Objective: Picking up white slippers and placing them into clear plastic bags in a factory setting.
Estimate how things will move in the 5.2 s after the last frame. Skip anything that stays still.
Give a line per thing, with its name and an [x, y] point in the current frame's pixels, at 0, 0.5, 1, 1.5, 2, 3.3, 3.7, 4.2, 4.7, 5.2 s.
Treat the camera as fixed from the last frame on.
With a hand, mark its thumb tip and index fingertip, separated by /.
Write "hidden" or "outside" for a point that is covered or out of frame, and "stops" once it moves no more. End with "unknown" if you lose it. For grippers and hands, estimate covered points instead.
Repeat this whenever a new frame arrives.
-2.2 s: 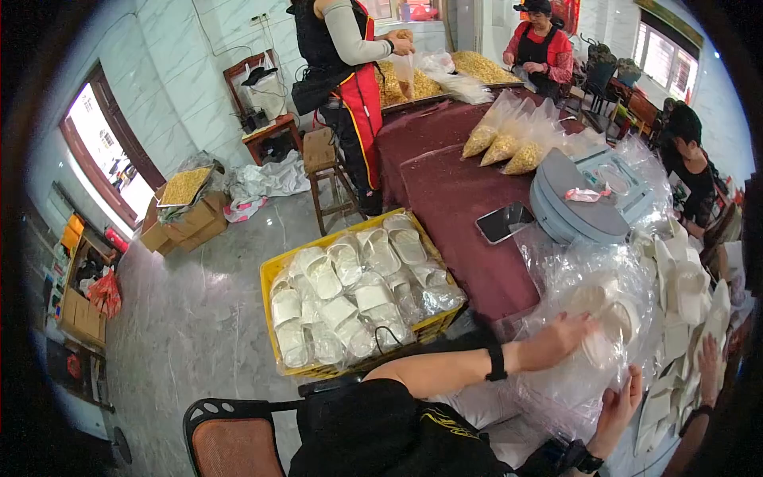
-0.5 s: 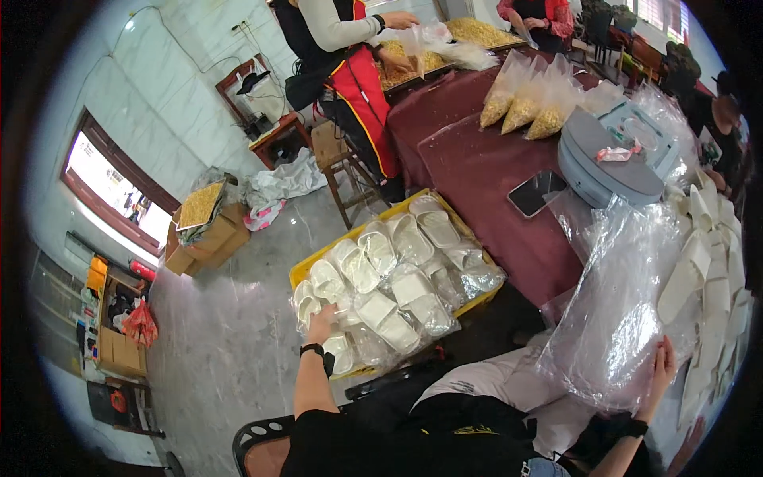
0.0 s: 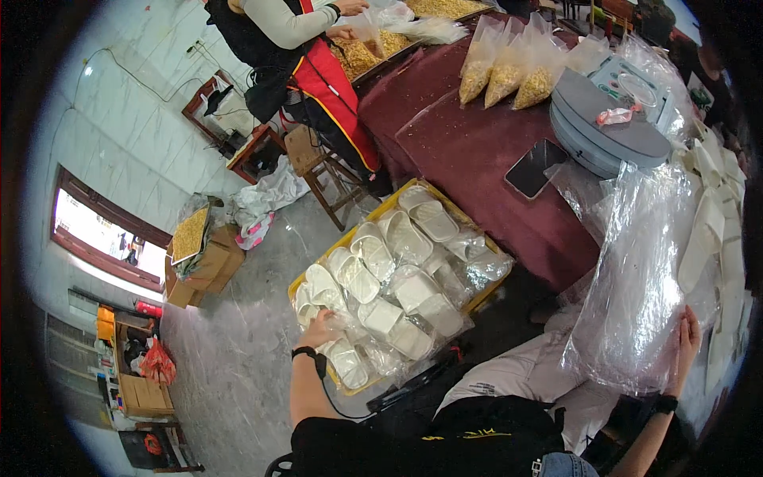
white slipper: hidden hidden hidden hidden hidden [720, 361] [720, 361] [720, 361] [703, 358] [700, 378]
left hand: [339, 332]/[331, 315] [384, 308]/[365, 276] [427, 315]/[411, 278] [422, 314]/[406, 275] [407, 349]/[421, 299] [591, 317]/[621, 289] [588, 322]/[614, 288] [588, 324]/[617, 291] [594, 331]/[618, 297] [599, 330]/[624, 296]
right hand: [685, 319]/[687, 307] [686, 323]/[687, 311] [683, 324]/[685, 312] [679, 319]/[680, 308] [679, 315]/[679, 303] [714, 309]/[724, 293] [723, 292]/[737, 278] unknown

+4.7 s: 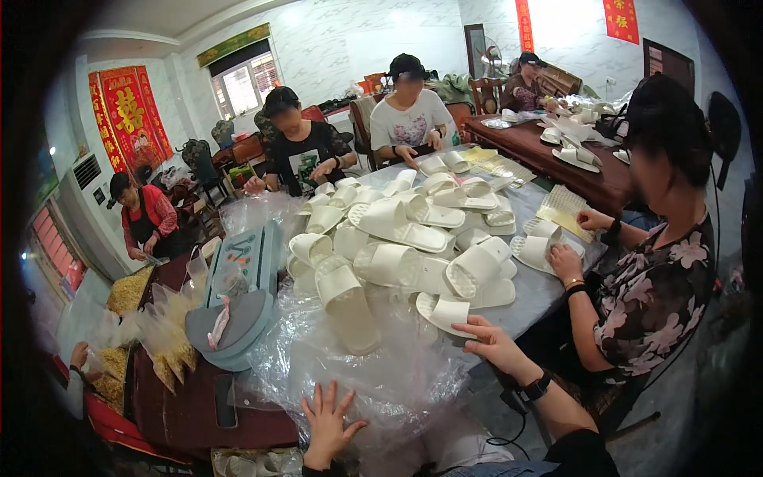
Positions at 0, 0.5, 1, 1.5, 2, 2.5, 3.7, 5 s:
white slipper: [346, 304] [346, 304] [346, 304] [346, 304] [377, 267] [487, 302] [483, 361] [409, 414]
white slipper: [403, 267] [403, 267] [403, 267] [372, 304] [396, 255] [502, 297] [496, 361] [433, 380]
clear plastic bag: [364, 370] [364, 370] [364, 370] [364, 370] [364, 370] [357, 351] [355, 358] [364, 367]
white slipper: [455, 317] [485, 309] stops
left hand: [369, 424]/[352, 393] [371, 418]/[355, 388] [377, 414]/[361, 385] [383, 412]/[368, 383] [380, 413]/[367, 383] [375, 402]/[360, 374] [356, 397]/[357, 397] [408, 413]/[408, 395]
right hand: [467, 346]/[452, 326] [500, 334]/[490, 332] [418, 296]/[408, 286] [361, 317]/[354, 297] [395, 280]/[394, 257] [506, 308]/[498, 295] [500, 363]/[489, 355] [427, 412]/[425, 403]

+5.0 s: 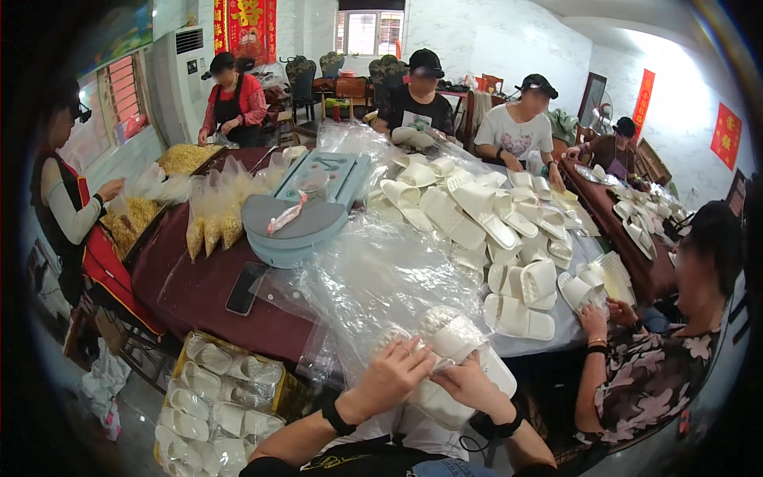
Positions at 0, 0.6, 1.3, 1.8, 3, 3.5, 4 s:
white slipper: [417, 376] [385, 324] [387, 291] [381, 297] [383, 304] [388, 309] [375, 305]
white slipper: [467, 348] [438, 311] [432, 285] [430, 293] [432, 301] [436, 306] [430, 306]
clear plastic bag: [399, 316] [403, 313] [402, 300] [412, 302] [408, 314] [412, 317] [411, 311]
left hand: [421, 373]/[431, 356] [441, 400]/[454, 383] [407, 375]/[415, 348] [404, 372]/[413, 341] [364, 363]/[350, 361] [379, 366]/[378, 368] [350, 344]/[341, 342]
right hand: [433, 382]/[435, 373] [410, 331]/[411, 326] [414, 333]/[413, 308] [438, 347]/[438, 327] [456, 347]/[473, 314] [459, 360]/[459, 330] [467, 346]/[461, 318]

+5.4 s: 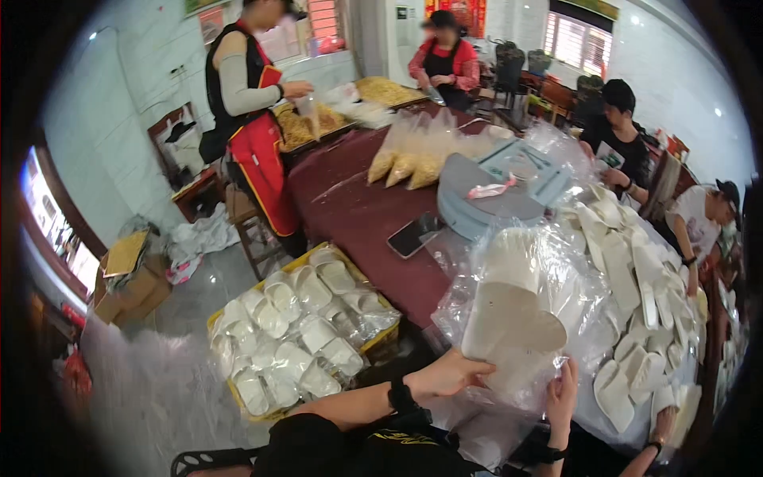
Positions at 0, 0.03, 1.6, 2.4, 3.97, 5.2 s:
left hand: [489, 363]/[499, 353] [481, 366]/[491, 353] [308, 377]/[323, 388] [297, 376]/[303, 382] [343, 352]/[345, 340] [333, 309]/[339, 299]
right hand: [553, 377]/[562, 361] [551, 376]/[559, 360] [531, 373]/[542, 354] [525, 372]/[537, 354] [514, 374]/[523, 357] [548, 379]/[561, 364]

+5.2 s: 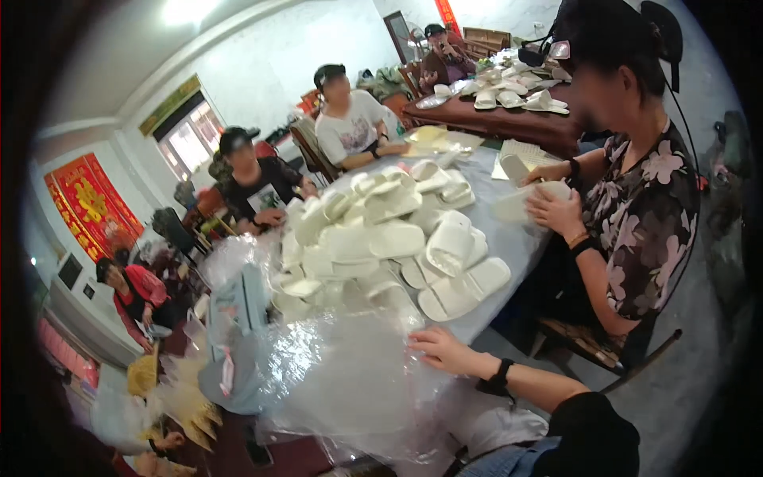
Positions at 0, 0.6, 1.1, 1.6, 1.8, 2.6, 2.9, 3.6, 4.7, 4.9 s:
right hand: [424, 360]/[410, 348] [424, 360]/[411, 347] [424, 360]/[411, 347] [425, 359]/[411, 347] [424, 358]/[409, 346] [424, 358]/[411, 345] [423, 359]/[409, 347] [432, 353]/[417, 343] [439, 331]/[423, 323] [440, 331]/[425, 322]

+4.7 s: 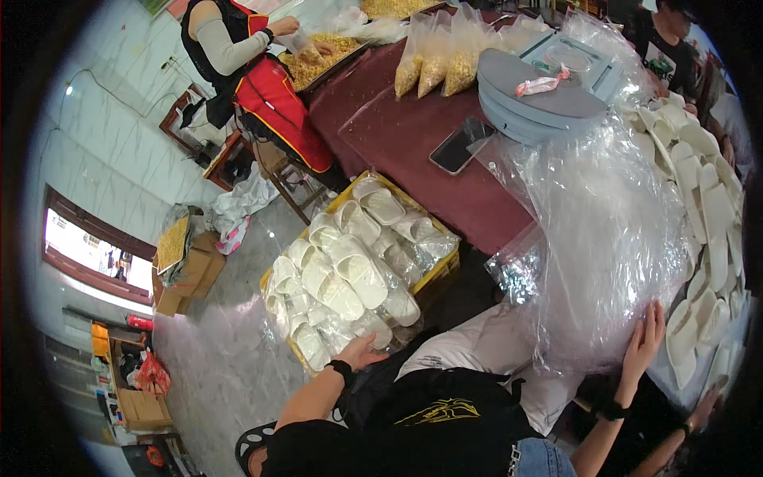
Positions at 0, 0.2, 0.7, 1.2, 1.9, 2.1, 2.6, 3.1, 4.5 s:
clear plastic bag: [349, 290] [350, 290] [347, 283] [340, 278] [348, 268] [337, 272] [343, 263] [349, 254] [351, 266]
left hand: [376, 332]/[380, 337] [378, 327]/[384, 326] [373, 327]/[373, 329] [357, 284]/[338, 263] [373, 279]/[356, 254] [343, 265]/[323, 242] [526, 226]/[500, 204] [319, 219]/[314, 217] [357, 270]/[359, 250]
right hand: [645, 322]/[653, 303] [645, 323]/[653, 304] [645, 324]/[652, 305] [646, 322]/[653, 304] [645, 324]/[653, 307] [637, 321]/[644, 303] [630, 323]/[637, 304] [657, 339]/[664, 324] [655, 327]/[661, 309]

